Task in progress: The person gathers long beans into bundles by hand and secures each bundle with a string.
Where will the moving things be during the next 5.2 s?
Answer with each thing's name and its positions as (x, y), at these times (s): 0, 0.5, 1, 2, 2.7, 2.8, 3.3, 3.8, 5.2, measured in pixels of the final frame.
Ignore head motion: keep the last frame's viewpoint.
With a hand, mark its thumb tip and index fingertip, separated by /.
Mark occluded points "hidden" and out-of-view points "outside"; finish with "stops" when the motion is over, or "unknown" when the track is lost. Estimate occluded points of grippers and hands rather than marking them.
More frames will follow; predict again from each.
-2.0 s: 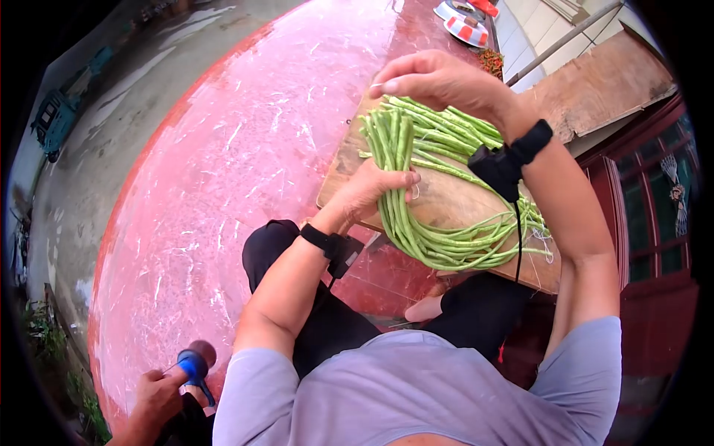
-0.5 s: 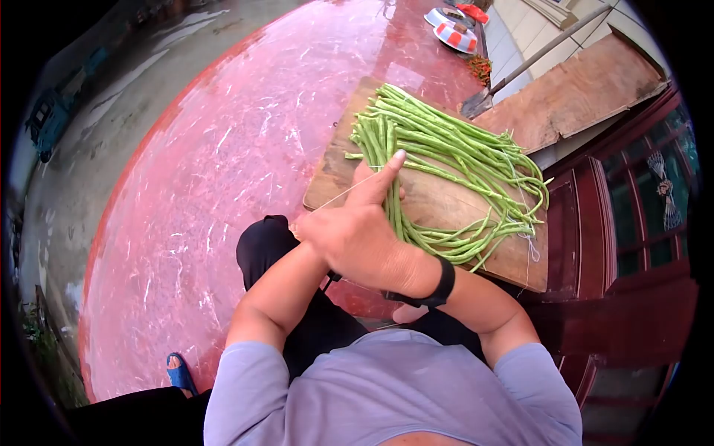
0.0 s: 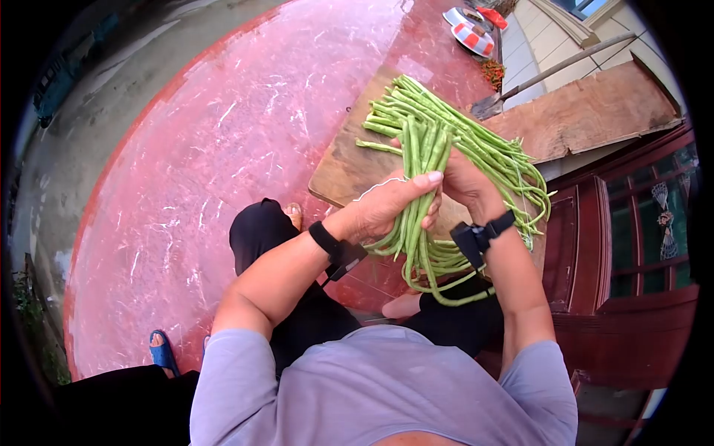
thick bundle of long green beans: (416, 212) (412, 212) (431, 230) (403, 206) (404, 207) (403, 208) (400, 208) (409, 212) (424, 203)
white string: (385, 182) (381, 182) (398, 202) (431, 178) (428, 190) (441, 191) (434, 182) (426, 165) (414, 150)
left hand: (437, 172)/(434, 197) (434, 164)/(433, 194) (455, 202)/(455, 222) (398, 132)/(408, 150) (401, 139)/(412, 155) (402, 141)/(412, 158) (401, 140)/(412, 157) (429, 168)/(423, 169) (398, 137)/(428, 142)
right hand: (425, 152)/(408, 146) (432, 154)/(416, 159) (382, 223)/(354, 218) (446, 188)/(438, 181) (436, 188)/(428, 187) (448, 189)/(438, 183) (453, 184)/(441, 184) (463, 172)/(453, 174) (417, 220)/(433, 183)

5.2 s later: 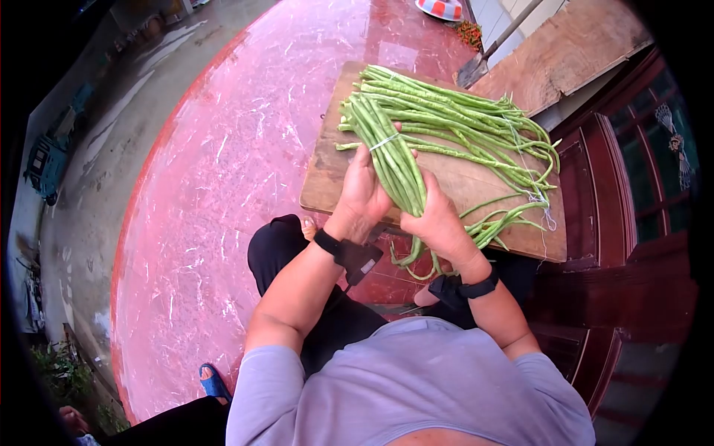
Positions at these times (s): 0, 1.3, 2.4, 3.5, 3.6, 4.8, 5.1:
thick bundle of long green beans: (408, 192) (441, 184) (459, 90) (464, 112) (452, 138) (411, 186) (411, 188)
white string: (384, 142) (387, 125) (404, 67) (410, 69) (402, 102) (384, 147) (388, 145)
left hand: (364, 134)/(397, 129) (387, 107)/(395, 115) (384, 44)/(378, 44) (446, 83)/(444, 103) (435, 94)/(439, 105) (398, 141)/(403, 139) (398, 144)/(403, 136)
right hand: (406, 211)/(415, 168) (455, 220)/(455, 172) (466, 87)/(446, 71) (485, 129)/(471, 95) (480, 159)/(466, 124) (412, 147)/(410, 129) (418, 164)/(421, 141)

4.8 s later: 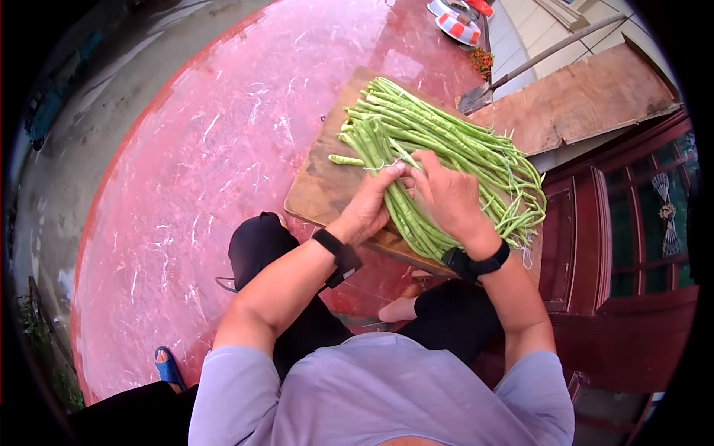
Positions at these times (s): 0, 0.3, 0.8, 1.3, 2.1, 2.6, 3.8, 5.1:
thick bundle of long green beans: (404, 212) (403, 214) (407, 219) (406, 222) (404, 226) stops
white string: (385, 167) (389, 166) (393, 171) (402, 159) (407, 179) (395, 164) (407, 173) (421, 162)
left hand: (401, 165)/(405, 162) (400, 168)/(406, 159) (413, 176)/(415, 167) (413, 179)/(414, 168) (414, 187)/(418, 180) (417, 192)/(417, 191) (409, 184)/(415, 168) (408, 182)/(405, 170)
right hand: (414, 175)/(417, 155) (417, 192)/(424, 171) (417, 175)/(417, 166) (457, 133)/(453, 137) (442, 142)/(441, 135) (430, 116)/(428, 116) (422, 165)/(425, 164) (439, 113)/(432, 118)

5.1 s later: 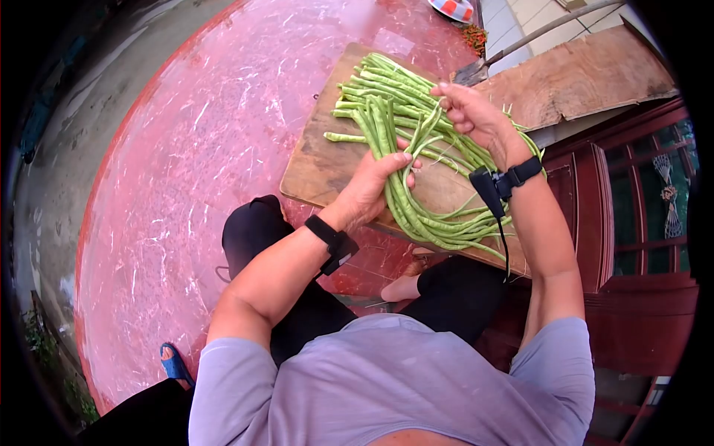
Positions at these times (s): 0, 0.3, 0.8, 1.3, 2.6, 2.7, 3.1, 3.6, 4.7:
white string: (422, 136) (417, 125) (409, 154) (422, 175) (423, 169) (398, 155) (370, 168) (402, 134) (391, 127)
left hand: (409, 157)/(405, 145) (410, 155)/(405, 145) (410, 151)/(408, 152) (409, 158)/(406, 156) (421, 156)/(410, 152) (421, 153)/(407, 148) (397, 128)/(409, 152) (391, 126)/(422, 147) (402, 151)/(433, 177)
right hand: (438, 86)/(431, 91) (440, 47)/(430, 40) (420, 138)/(399, 123) (491, 233)/(490, 228) (468, 215)/(467, 220) (414, 219)/(406, 217) (299, 333)/(294, 304) (436, 74)/(426, 82) (409, 73)/(399, 80)

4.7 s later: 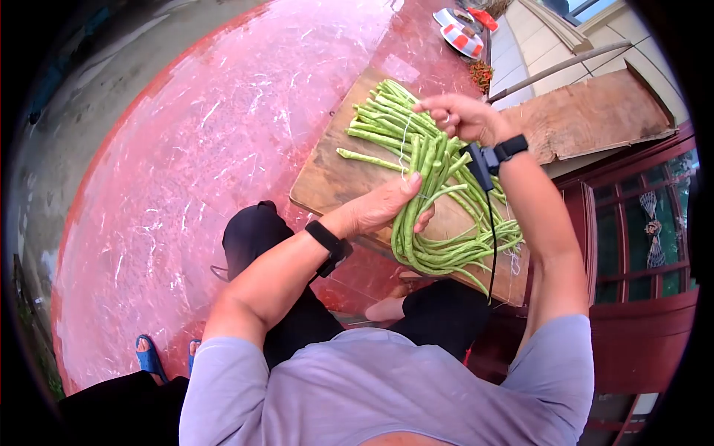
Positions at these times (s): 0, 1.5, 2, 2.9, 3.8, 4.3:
thick bundle of long green beans: (409, 223) (410, 220) (426, 226) (417, 209) (560, 114) (459, 120)
white string: (404, 151) (408, 161) (428, 186) (413, 164) (528, 71) (415, 90)
left hand: (416, 172)/(437, 199) (388, 139)/(426, 149) (419, 146)/(458, 184) (429, 167)/(419, 159) (411, 190)/(412, 178) (406, 203)/(410, 189)
right hand: (424, 103)/(414, 109) (450, 168)/(440, 160) (406, 169)/(382, 174) (403, 227)/(426, 204) (556, 117)/(557, 98) (442, 116)/(442, 100)

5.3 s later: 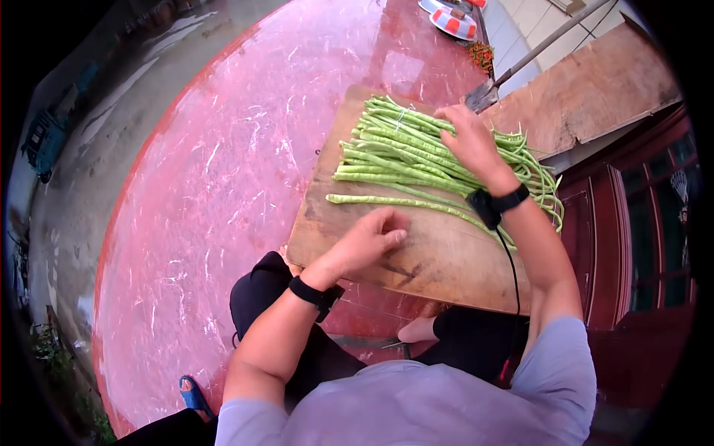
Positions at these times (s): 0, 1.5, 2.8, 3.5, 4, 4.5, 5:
left hand: (405, 235)/(407, 223) (358, 199)/(382, 203) (356, 199)/(381, 188) (360, 202)/(372, 203) (367, 210)/(384, 190) (370, 215)/(387, 198) (370, 211)/(380, 203)
right hand: (445, 135)/(438, 119) (413, 241)/(414, 240) (402, 250)/(405, 243) (432, 226)/(431, 214) (423, 262)/(425, 248) (415, 260)/(418, 247) (443, 227)/(456, 207)

